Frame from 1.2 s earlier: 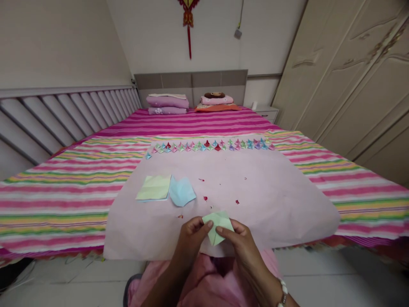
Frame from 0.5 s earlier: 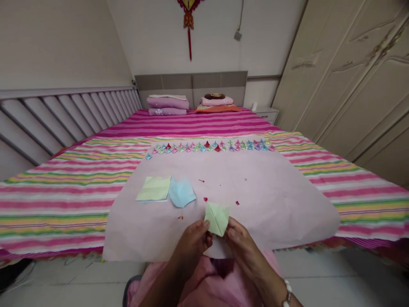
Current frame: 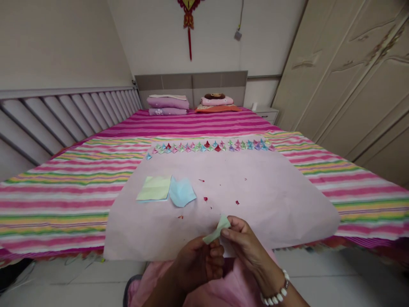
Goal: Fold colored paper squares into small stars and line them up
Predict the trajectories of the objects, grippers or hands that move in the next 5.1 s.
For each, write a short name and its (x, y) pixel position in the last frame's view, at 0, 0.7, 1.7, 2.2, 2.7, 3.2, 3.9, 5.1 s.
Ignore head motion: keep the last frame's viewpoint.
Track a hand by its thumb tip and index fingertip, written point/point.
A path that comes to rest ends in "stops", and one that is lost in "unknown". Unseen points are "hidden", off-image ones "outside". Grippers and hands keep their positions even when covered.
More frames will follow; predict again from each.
light green origami paper: (217, 230) (217, 222) (217, 227) (215, 228) (216, 218) (221, 228) (220, 227) (218, 228)
left hand: (213, 238)/(215, 246) (215, 227)/(213, 208) (209, 216)/(215, 221) (222, 230)/(216, 209) (216, 222)/(214, 232) (214, 225)/(215, 233) (214, 225)/(216, 232) (218, 231)/(219, 214)
right hand: (221, 230)/(222, 228) (222, 219)/(223, 225) (226, 225)/(222, 221) (220, 220)/(222, 227) (223, 217)/(225, 224) (224, 216)/(223, 226) (223, 220)/(221, 225) (226, 225)/(220, 220)

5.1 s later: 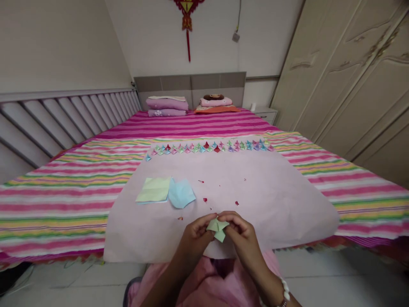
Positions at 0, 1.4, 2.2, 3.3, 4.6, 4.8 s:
light green origami paper: (218, 229) (222, 228) (215, 219) (215, 227) (215, 225) (216, 218)
left hand: (218, 232)/(219, 215) (222, 235)/(219, 243) (217, 227)/(214, 236) (215, 227)/(214, 225) (212, 221)/(213, 226) (217, 225)/(217, 223)
right hand: (226, 226)/(220, 221) (221, 221)/(223, 224) (221, 226)/(224, 215) (219, 227)/(219, 226) (219, 224)/(223, 204) (221, 221)/(226, 203)

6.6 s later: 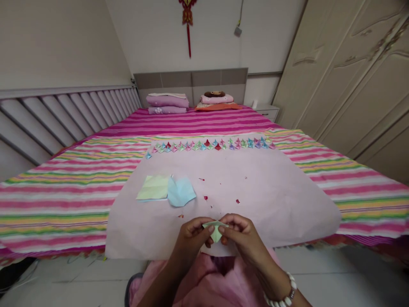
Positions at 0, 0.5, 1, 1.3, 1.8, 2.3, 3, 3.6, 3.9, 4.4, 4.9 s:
light green origami paper: (216, 230) (217, 232) (217, 227) (218, 228) (215, 220) (216, 224) (219, 226) (218, 227) (220, 225) (217, 223) (217, 228)
left hand: (215, 226)/(217, 224) (210, 226)/(217, 224) (216, 229)/(214, 220) (214, 224)/(216, 228) (215, 223)/(215, 225) (212, 222)/(215, 220) (215, 223)/(214, 223) (213, 226)/(214, 221) (215, 234)/(223, 224) (215, 223)/(211, 214) (215, 221)/(215, 229)
right hand: (219, 227)/(219, 225) (223, 230)/(222, 228) (217, 228)/(221, 230) (220, 225)/(222, 232) (222, 221)/(217, 223) (223, 219)/(222, 228) (218, 225)/(217, 225) (220, 224)/(215, 222) (221, 221)/(219, 221) (216, 226)/(217, 226) (210, 232)/(215, 238)

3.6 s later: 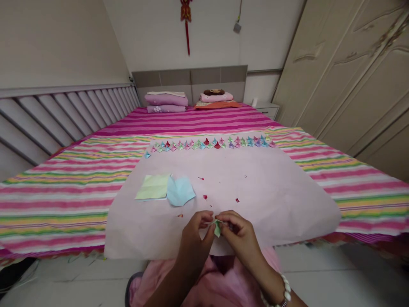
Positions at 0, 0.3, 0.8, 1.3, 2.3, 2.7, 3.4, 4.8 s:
light green origami paper: (217, 227) (220, 225) (216, 223) (217, 228) (215, 225) (215, 225) (216, 222) (215, 218)
left hand: (212, 225)/(214, 220) (214, 233)/(223, 224) (214, 223)/(210, 213) (215, 221)/(214, 229) (217, 228)/(211, 224) (218, 228)/(214, 226) (218, 224)/(216, 226) (215, 217)/(216, 221)
right hand: (220, 223)/(214, 221) (221, 221)/(218, 220) (215, 226)/(217, 226) (209, 232)/(215, 237) (217, 225)/(218, 221) (217, 227)/(219, 224) (220, 226)/(221, 226) (220, 218)/(220, 223)

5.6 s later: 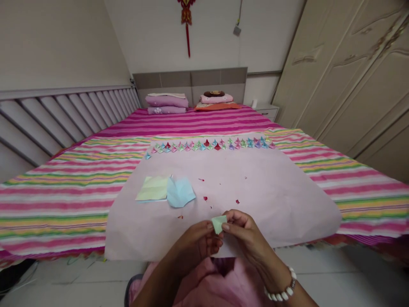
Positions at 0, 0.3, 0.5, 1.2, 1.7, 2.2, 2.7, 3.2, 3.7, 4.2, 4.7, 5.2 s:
light green origami paper: (219, 223) (216, 225) (215, 225) (217, 230) (215, 225) (213, 226) (215, 220) (220, 207) (222, 197) (220, 188) stops
left hand: (215, 224)/(220, 226) (213, 224)/(214, 221) (214, 223)/(213, 221) (216, 225)/(213, 227) (217, 228)/(212, 219) (216, 224)/(215, 224) (213, 212)/(212, 223) (214, 207)/(215, 206) (219, 198)/(221, 197) (217, 187)/(220, 188) (219, 190)/(221, 193) (219, 191)/(221, 189)
right hand: (222, 225)/(224, 225) (219, 225)/(221, 225) (219, 224)/(218, 222) (219, 228)/(218, 226) (217, 227)/(217, 225) (216, 224)/(216, 226) (218, 215)/(217, 213) (225, 203)/(225, 202) (225, 192)/(226, 197) (223, 188)/(224, 186) (223, 190)/(221, 192) (225, 191)/(224, 192)

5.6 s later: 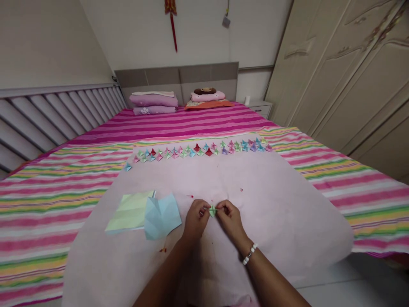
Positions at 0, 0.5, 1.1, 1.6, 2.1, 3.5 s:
light green origami paper: (212, 211) (214, 210) (213, 211) (212, 210) (157, 169) (136, 168)
left hand: (206, 210)/(210, 208) (212, 210)/(215, 211) (208, 214)/(213, 209) (203, 213)/(208, 216) (153, 173)/(155, 173) (130, 172)/(125, 167)

